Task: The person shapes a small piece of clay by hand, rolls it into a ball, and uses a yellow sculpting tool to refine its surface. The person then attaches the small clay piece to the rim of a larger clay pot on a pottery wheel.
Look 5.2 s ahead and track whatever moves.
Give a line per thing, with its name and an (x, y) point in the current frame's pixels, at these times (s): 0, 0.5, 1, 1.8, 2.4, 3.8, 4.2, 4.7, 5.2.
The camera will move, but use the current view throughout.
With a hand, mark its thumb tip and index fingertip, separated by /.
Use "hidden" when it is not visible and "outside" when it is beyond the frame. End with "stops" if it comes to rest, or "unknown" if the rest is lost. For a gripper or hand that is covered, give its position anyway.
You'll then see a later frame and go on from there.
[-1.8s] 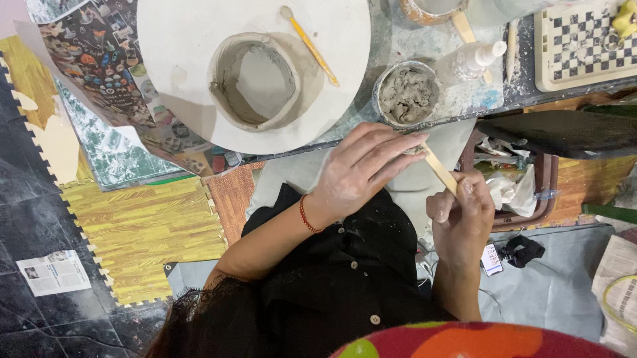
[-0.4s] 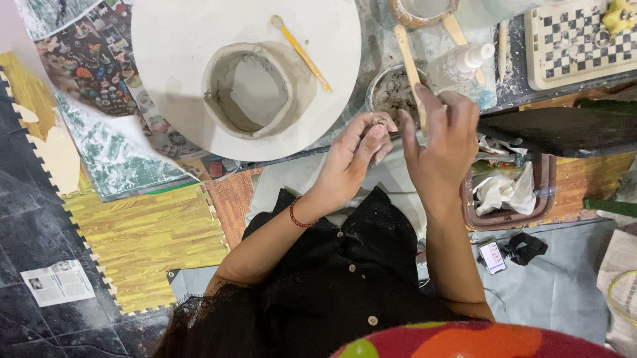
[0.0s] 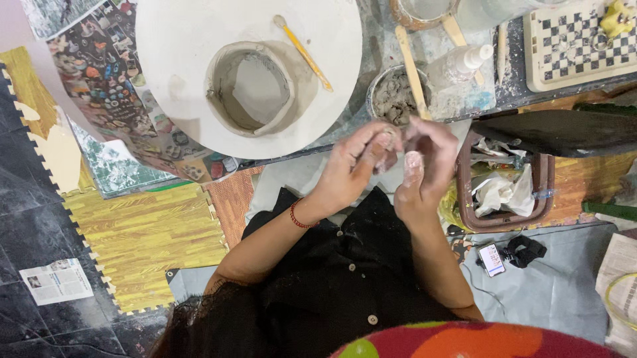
small piece of grey clay: (386, 136) (400, 161) (405, 164) (418, 163) (424, 168) (423, 151) (426, 165) (411, 124) (407, 139)
left hand: (384, 142)/(397, 144) (390, 151)/(411, 160) (399, 164)/(411, 157) (410, 170)/(429, 153) (419, 177)/(436, 157) (410, 171)/(416, 134) (415, 182)/(415, 122) (404, 129)/(421, 103) (399, 138)/(411, 121)
right hand: (409, 159)/(416, 122) (438, 147)/(392, 132) (433, 162)/(397, 138) (420, 163)/(426, 141) (427, 167)/(428, 166) (408, 164)/(426, 152) (430, 166)/(425, 162) (416, 134)/(410, 129) (416, 147)/(406, 143)

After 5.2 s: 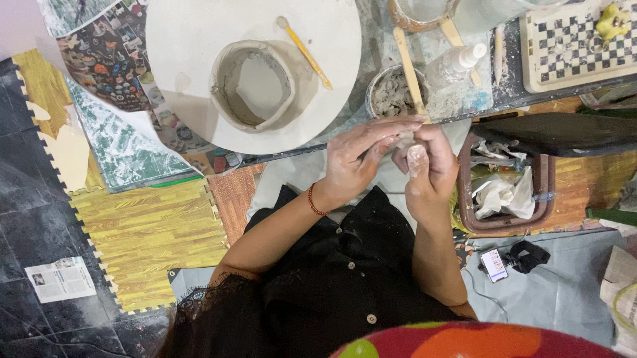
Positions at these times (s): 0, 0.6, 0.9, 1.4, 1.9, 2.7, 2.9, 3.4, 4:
small piece of grey clay: (407, 140) (408, 145) (417, 145) (420, 133) (404, 132) (389, 119) (385, 116) (391, 114) (394, 118)
clear spray bottle with white nozzle: (452, 66) (452, 66) (452, 66) (452, 66) (452, 66) (532, 106) (501, 171) (434, 183) (427, 188)
left hand: (399, 138)/(411, 122) (403, 146)/(420, 113) (408, 152)/(428, 122) (417, 146)/(417, 100) (410, 144)/(415, 104) (392, 132)/(407, 138) (377, 114)/(403, 133) (377, 117)/(411, 90) (379, 120)/(417, 94)
right hand: (415, 148)/(406, 144) (421, 152)/(415, 135) (417, 145)/(424, 137) (430, 144)/(426, 125) (459, 167)/(419, 131) (528, 112)/(573, 84) (548, 154)/(569, 107) (416, 165)/(442, 153) (409, 169)/(428, 158)

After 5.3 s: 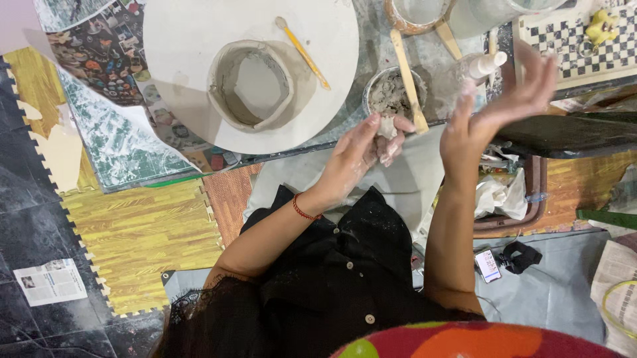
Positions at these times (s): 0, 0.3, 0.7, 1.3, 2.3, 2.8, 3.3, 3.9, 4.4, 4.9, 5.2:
small piece of grey clay: (387, 126) (396, 128) (399, 138) (406, 155) (404, 153) (403, 153) (400, 166) (357, 168) (353, 156) (348, 144) (346, 136)
yellow sculpting tool: (304, 54) (304, 54) (304, 54) (304, 54) (304, 54) (304, 54) (304, 54) (304, 54) (330, 56) (389, 145) (411, 166)
left hand: (371, 115)/(410, 131) (394, 136)/(421, 119) (403, 149)/(420, 149) (388, 138)/(423, 149) (399, 153)/(425, 143) (398, 160)/(422, 142) (398, 171)/(427, 155) (352, 157)/(360, 162) (336, 150)/(345, 164) (346, 147)/(358, 154) (326, 144)/(374, 123)
right hand: (469, 85)/(550, 71) (461, 157)/(514, 159) (414, 160)/(469, 144) (397, 162)/(410, 143) (409, 176)/(447, 142) (404, 174)/(431, 138) (419, 183)/(449, 143) (364, 105)/(357, 90) (346, 80)/(357, 73) (403, 159)/(404, 150) (421, 178)/(411, 158)

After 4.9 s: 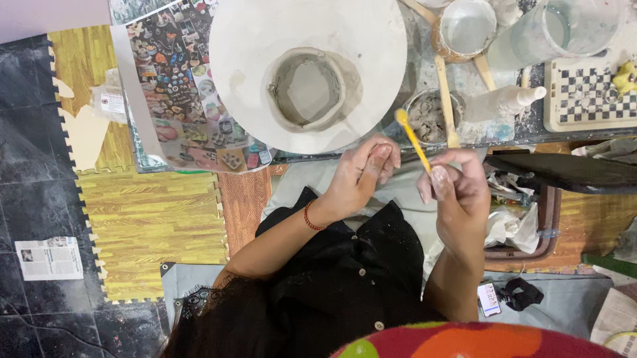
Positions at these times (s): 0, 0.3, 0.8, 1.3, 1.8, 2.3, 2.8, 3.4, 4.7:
small piece of grey clay: (389, 150) (388, 143) (411, 160) (421, 171) (424, 209) (421, 204) stops
yellow sculpting tool: (422, 157) (441, 179) (447, 206) (461, 200) (461, 207) (462, 203) (463, 202) (468, 208) (461, 206)
left hand: (384, 154)/(393, 162) (371, 147)/(414, 134) (400, 175)/(432, 136) (419, 180)/(430, 161) (421, 221)/(444, 191) (420, 213)/(443, 186) (421, 212)/(444, 182) (424, 213)/(449, 184) (421, 214)/(445, 189)
right hand: (436, 171)/(438, 163) (451, 191)/(442, 171) (445, 207)/(451, 199) (458, 206)/(467, 200) (459, 211)/(470, 205) (460, 209)/(470, 204) (459, 205)/(470, 205) (465, 216)/(478, 209) (458, 211)/(471, 207)

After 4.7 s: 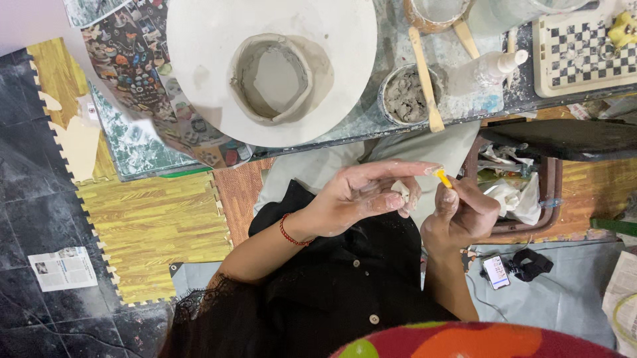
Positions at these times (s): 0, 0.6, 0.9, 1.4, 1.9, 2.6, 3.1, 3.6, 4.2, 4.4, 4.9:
yellow sculpting tool: (451, 188) (453, 196) (447, 187) (444, 185) (460, 190) (445, 186) (452, 184) (437, 180) (455, 187) (456, 194) (451, 188)
left hand: (401, 203)/(426, 174) (402, 209)/(431, 176) (406, 210)/(433, 178) (403, 204)/(428, 172) (402, 197)/(428, 168) (402, 209)/(437, 180) (396, 198)/(424, 167) (395, 207)/(426, 176) (398, 216)/(419, 173) (399, 218)/(422, 174) (401, 211)/(423, 167)
right hand: (447, 194)/(461, 188) (459, 208)/(451, 198) (452, 197)/(452, 186) (448, 195)/(451, 187) (456, 203)/(467, 188) (437, 189)/(450, 179) (443, 192)/(458, 184) (399, 198)/(448, 176) (454, 199)/(464, 188) (455, 207)/(468, 193) (452, 200)/(461, 188)

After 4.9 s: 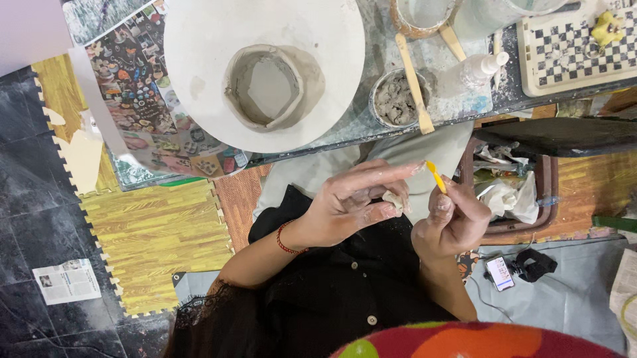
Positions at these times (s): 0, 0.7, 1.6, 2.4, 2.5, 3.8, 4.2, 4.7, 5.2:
small piece of grey clay: (393, 202) (391, 193) (390, 192) (387, 179) (387, 177) (411, 174) (410, 176) (403, 170) (410, 174)
yellow sculpting tool: (443, 189) (433, 182) (448, 192) (449, 200) (448, 202) (440, 190) stops
left hand: (391, 213)/(412, 170) (392, 206)/(409, 156) (390, 203)/(410, 157) (389, 186)/(392, 175) (390, 184)/(391, 173) (395, 177)/(412, 161) (395, 175)/(411, 166) (388, 167)/(406, 159) (394, 175)/(410, 166)
right hand: (443, 201)/(453, 188) (434, 193)/(444, 179) (453, 209)/(453, 188) (452, 211)/(455, 197) (449, 214)/(453, 199) (442, 190)/(451, 189) (443, 191)/(451, 188) (449, 190)/(456, 188) (446, 189)/(448, 186)

